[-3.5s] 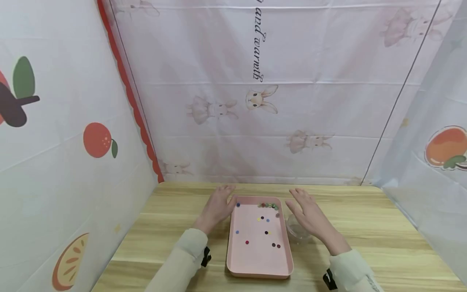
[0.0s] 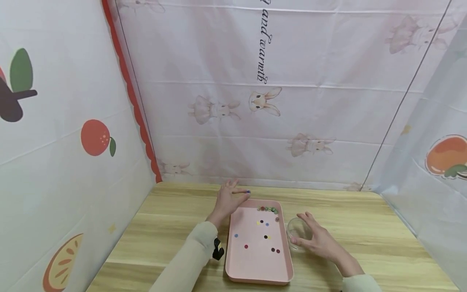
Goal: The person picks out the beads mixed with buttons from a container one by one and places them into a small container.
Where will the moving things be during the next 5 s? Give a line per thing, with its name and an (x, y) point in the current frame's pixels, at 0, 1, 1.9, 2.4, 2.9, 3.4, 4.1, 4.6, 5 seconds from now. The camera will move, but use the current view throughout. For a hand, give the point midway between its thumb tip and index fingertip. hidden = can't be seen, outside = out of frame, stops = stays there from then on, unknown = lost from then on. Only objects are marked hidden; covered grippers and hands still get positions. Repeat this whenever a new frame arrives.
blue glass bead: (248, 191) (274, 203) (291, 217) (294, 224) (296, 225) (293, 247) hidden hidden hidden
left hand: (246, 193) (273, 205) (288, 219) (292, 227) (293, 228) (286, 218) (257, 208) (258, 207) (258, 211)

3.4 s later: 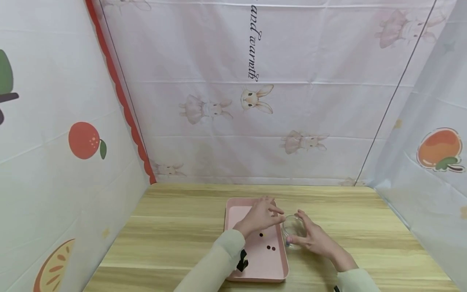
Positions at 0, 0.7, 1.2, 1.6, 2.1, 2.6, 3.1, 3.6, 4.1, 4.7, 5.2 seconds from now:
yellowish clear glass bead: (254, 207) (254, 207) (254, 207) (254, 207) (254, 207) (254, 207) (255, 204) (257, 201) (258, 199) (263, 199) (272, 202)
left hand: (281, 216) (251, 207) (252, 205) (253, 210) (247, 208) (249, 210) (246, 209) (252, 204) (255, 199) (260, 198) (269, 202)

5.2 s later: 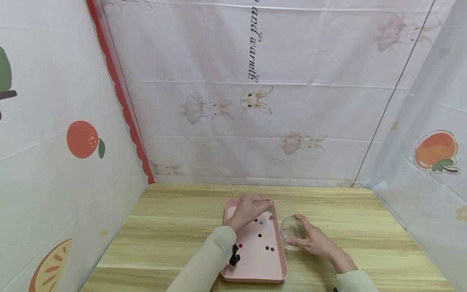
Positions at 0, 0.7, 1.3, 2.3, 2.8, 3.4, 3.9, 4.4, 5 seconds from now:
yellowish clear glass bead: (271, 202) (283, 211) (289, 218) hidden hidden hidden hidden hidden hidden
red-brown glass bead: (256, 207) (256, 207) (256, 207) (256, 207) (256, 207) (256, 207) (258, 208) (261, 205) (265, 199)
left hand: (268, 202) (280, 210) (286, 218) (255, 198) (253, 203) (252, 209) (252, 211) (258, 205) (263, 200)

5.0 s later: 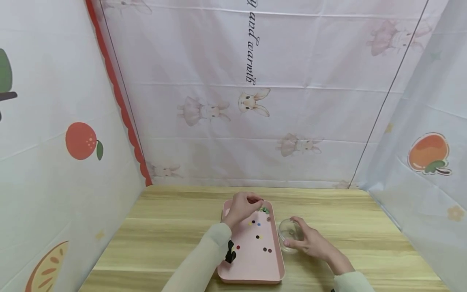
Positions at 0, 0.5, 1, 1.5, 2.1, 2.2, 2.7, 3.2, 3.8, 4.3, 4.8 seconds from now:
red-brown glass bead: (262, 200) (268, 202) (277, 207) (283, 214) (287, 220) (288, 221) (289, 225) (285, 236) hidden hidden hidden
left hand: (260, 202) (265, 203) (274, 209) (280, 215) (284, 222) (285, 222) (286, 226) (279, 216) (265, 214) (266, 217) (263, 220)

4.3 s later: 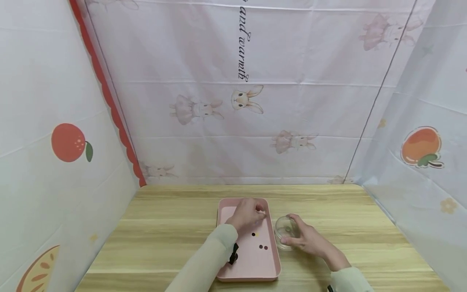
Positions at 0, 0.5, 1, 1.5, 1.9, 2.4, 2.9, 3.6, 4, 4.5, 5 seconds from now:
pale clear glass bead: (264, 216) (264, 216) (264, 215) (265, 213) (267, 209) (271, 207) (278, 208) (283, 211) (284, 214) (284, 219) (285, 222)
left hand: (261, 214) (258, 217) (260, 216) (263, 213) (263, 211) (268, 208) (276, 208) (280, 212) (281, 215) (282, 219) (282, 221)

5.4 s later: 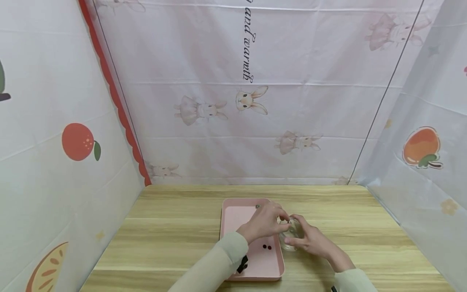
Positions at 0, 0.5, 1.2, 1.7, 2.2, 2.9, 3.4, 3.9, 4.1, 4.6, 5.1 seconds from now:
left hand: (285, 223) (286, 225) (275, 213) (261, 209) (252, 207) (252, 206) (254, 208) (252, 210) (251, 210) (252, 211) (255, 205)

